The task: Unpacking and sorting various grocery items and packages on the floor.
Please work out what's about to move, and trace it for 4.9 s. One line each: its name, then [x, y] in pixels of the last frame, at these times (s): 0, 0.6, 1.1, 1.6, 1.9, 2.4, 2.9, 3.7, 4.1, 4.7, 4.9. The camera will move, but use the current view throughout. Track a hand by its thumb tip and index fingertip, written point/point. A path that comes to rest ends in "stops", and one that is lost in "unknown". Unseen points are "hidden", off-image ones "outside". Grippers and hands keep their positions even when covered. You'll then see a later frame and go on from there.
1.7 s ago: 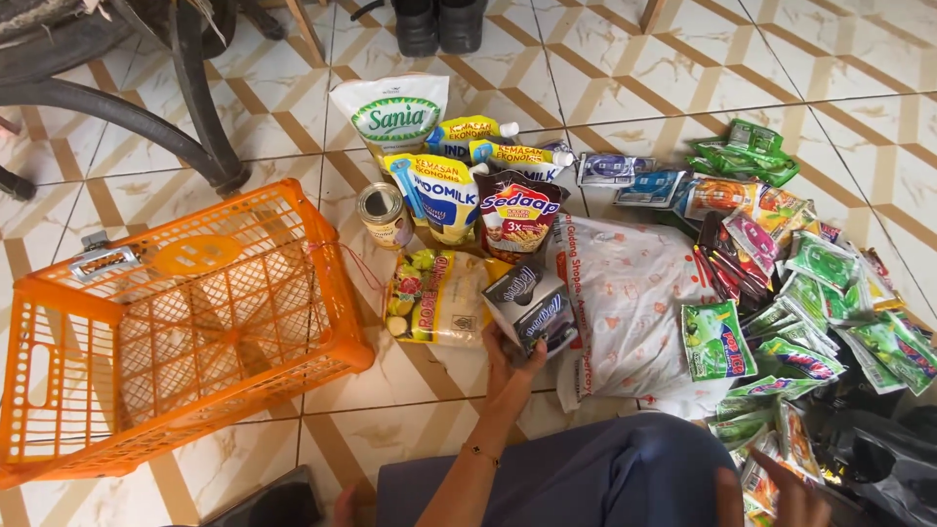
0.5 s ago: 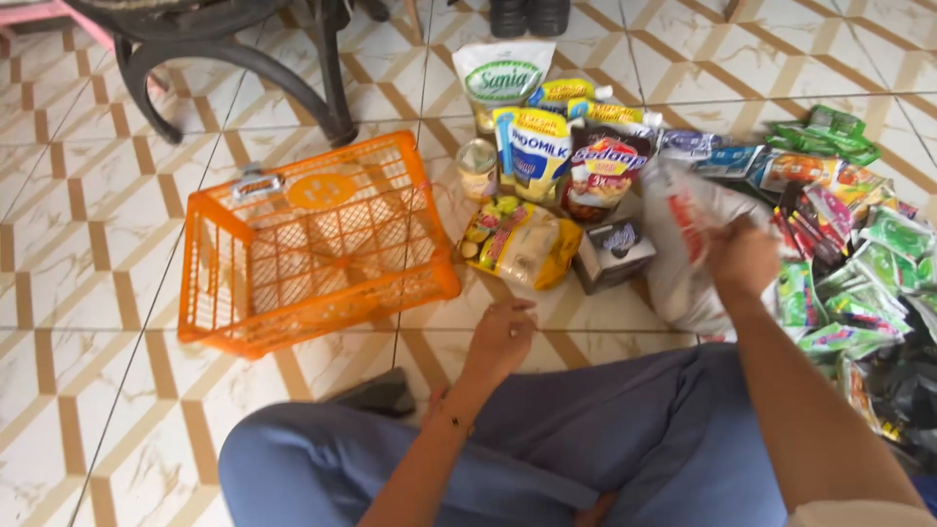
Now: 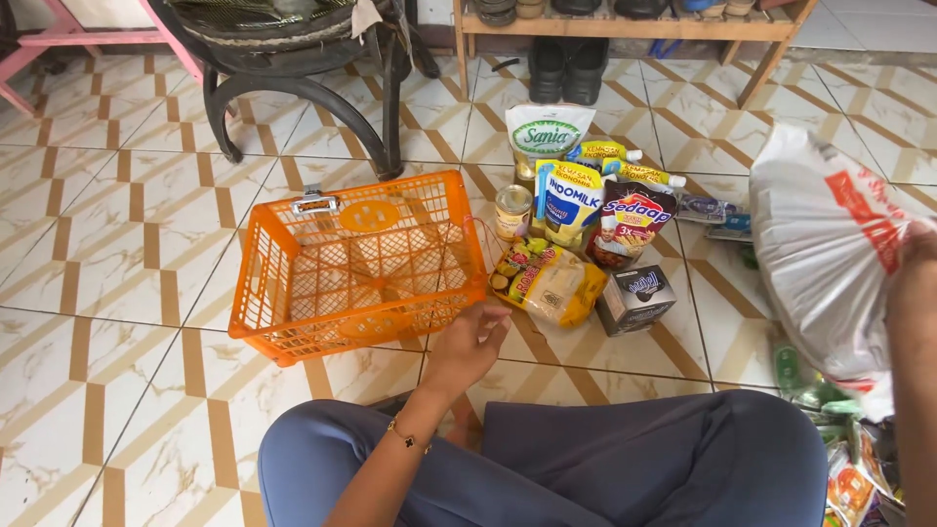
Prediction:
white Shopee plastic mailer bag: [834, 263] [625, 436] [536, 414] [523, 415] [525, 415] [526, 439] [518, 430] [528, 421] stops
left hand: [507, 322]/[503, 312] [438, 253]/[446, 244] [521, 401]/[520, 391] [504, 376]/[505, 372] [506, 375]/[505, 376] [469, 472]/[452, 475] [472, 494]/[457, 486] outside outside outside outside
right hand: [916, 225]/[903, 227] [676, 322]/[662, 315] [594, 409]/[579, 396] [524, 391]/[520, 382] [525, 384]/[523, 382] [577, 443]/[603, 439] [606, 478]/[600, 472] [513, 495]/[482, 467] [522, 522]/[507, 501] [509, 513]/[499, 491] [509, 502]/[502, 488]

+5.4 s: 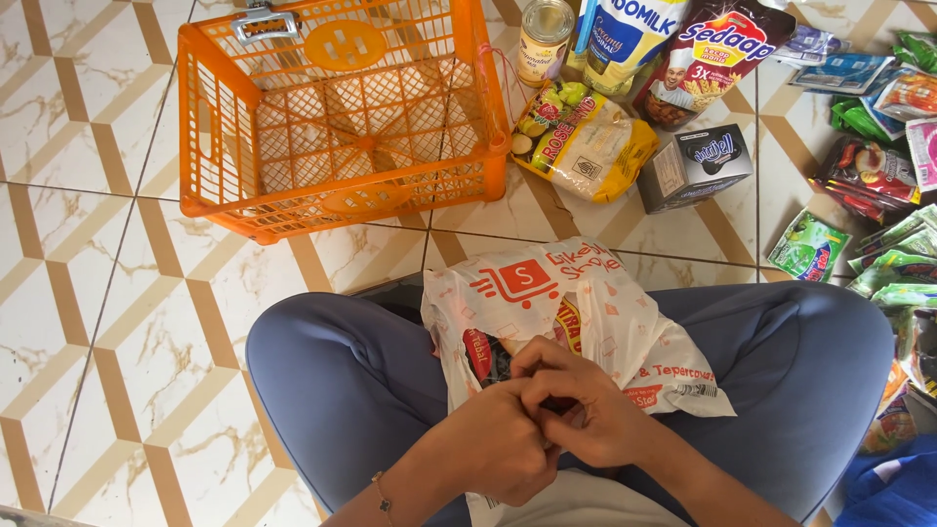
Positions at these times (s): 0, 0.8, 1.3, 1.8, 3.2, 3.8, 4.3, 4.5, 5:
white Shopee plastic mailer bag: [568, 337] [561, 337] [559, 353] [557, 357] [605, 363] [557, 341] stops
TOP Cappuccino coffee pack: [515, 343] [515, 343] [515, 343] [515, 343] [416, 229] [332, 160] [388, 181] [388, 168] [292, 180]
left hand: [545, 459]/[522, 460] [509, 391]/[481, 402] unknown
right hand: [546, 424]/[534, 415] [486, 292]/[480, 269] [502, 219]/[504, 203] [519, 215]/[527, 212] [499, 298]/[491, 267] [598, 341]/[620, 298] [597, 344]/[607, 310] [594, 342]/[604, 307] [596, 271]/[615, 261]

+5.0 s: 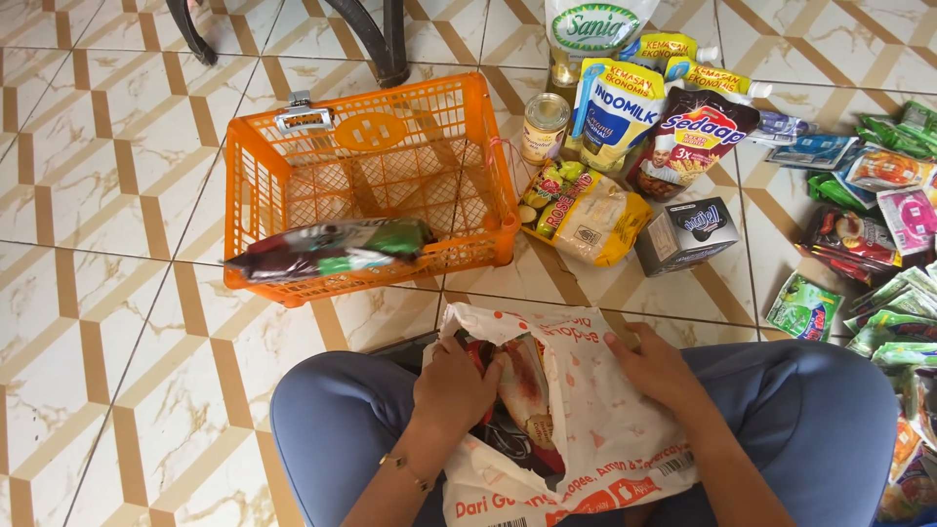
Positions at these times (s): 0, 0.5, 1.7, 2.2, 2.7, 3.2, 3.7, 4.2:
white Shopee plastic mailer bag: [574, 410] [577, 400] hidden outside hidden hidden hidden hidden
TOP Cappuccino coffee pack: [329, 250] [329, 250] hidden hidden hidden [442, 255] [410, 366] [393, 376]
TOP Cappuccino coffee pack: [515, 403] [516, 389] [230, 315] [327, 269] [291, 267] [253, 268] [319, 181] [362, 210]
orange plastic basket: [370, 186] [370, 186] [370, 186] [370, 186] [370, 186] [444, 200] [396, 313] [329, 322]
left hand: [500, 357]/[448, 352] [524, 356]/[476, 328] [58, 518]/[88, 406] [106, 445]/[138, 349] [184, 327]/[200, 287] [163, 332]/[173, 307] [244, 220]/[251, 197] [301, 240]/[306, 219]
right hand: [609, 337]/[627, 328] [634, 314]/[615, 337] unknown

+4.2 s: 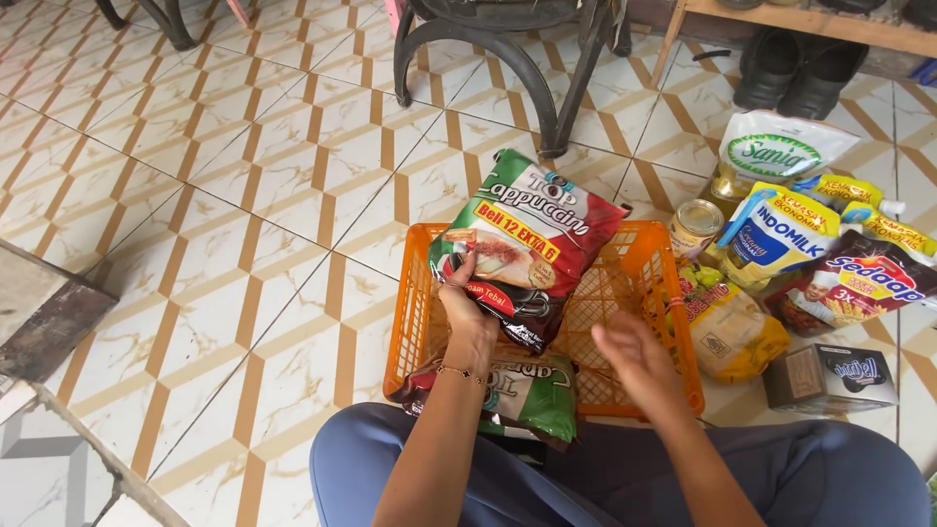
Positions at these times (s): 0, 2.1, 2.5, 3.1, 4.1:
TOP Cappuccino coffee pack: [498, 395] [541, 295] [553, 296] [518, 258] [549, 285]
left hand: [469, 255]/[475, 241] [538, 240]/[525, 262] [560, 236]/[545, 240] [553, 234]/[560, 204] [566, 252]/[549, 238]

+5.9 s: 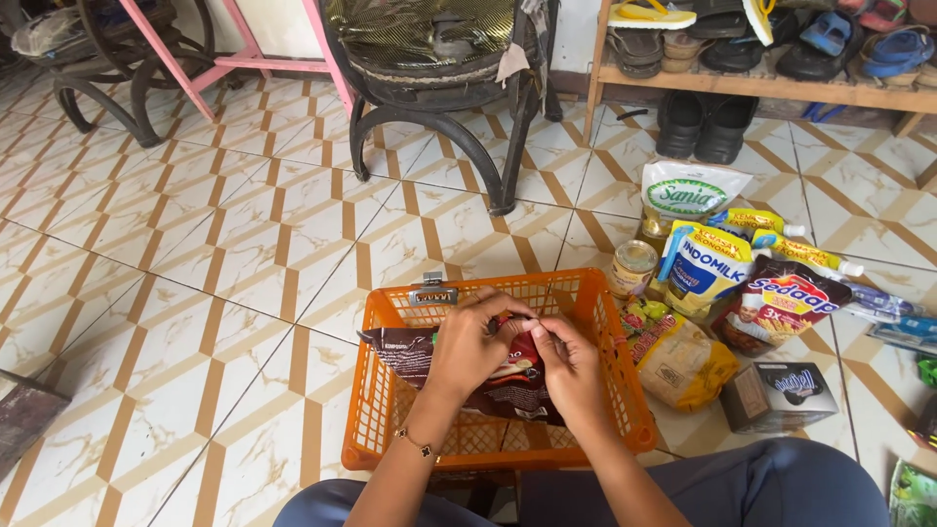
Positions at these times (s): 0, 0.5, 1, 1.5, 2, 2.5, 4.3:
TOP Cappuccino coffee pack: [480, 369] [477, 375] [476, 374] [464, 336] [488, 373] [520, 377] [629, 463]
left hand: [529, 322]/[527, 312] [490, 337]/[506, 322] [498, 328]/[496, 313] [391, 284]/[401, 285] [401, 339]/[409, 335] [479, 342]/[484, 338] [537, 429]/[516, 386]
right hand: [536, 328]/[527, 326] [512, 336]/[508, 333] [513, 331]/[506, 331] [549, 376]/[554, 362] [576, 348]/[572, 335] [514, 351]/[522, 320] unknown

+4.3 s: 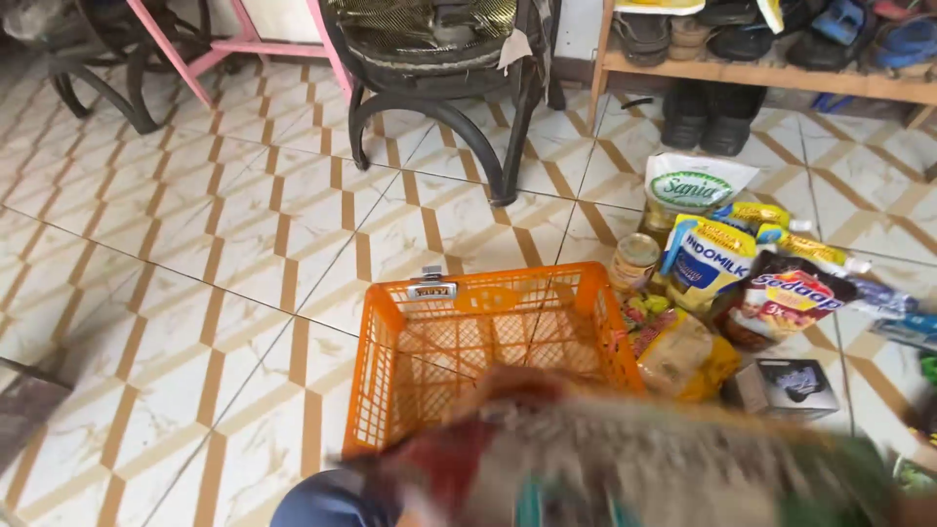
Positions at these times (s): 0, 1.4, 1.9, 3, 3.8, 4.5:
TOP Cappuccino coffee pack: [615, 461] [521, 319] [514, 315] [501, 319] [489, 320] [500, 326]
left hand: [523, 427]/[503, 383] [537, 303]/[544, 297] [532, 284]/[533, 276] [523, 295]/[519, 286] [513, 296]/[508, 285] [524, 304]/[511, 297]

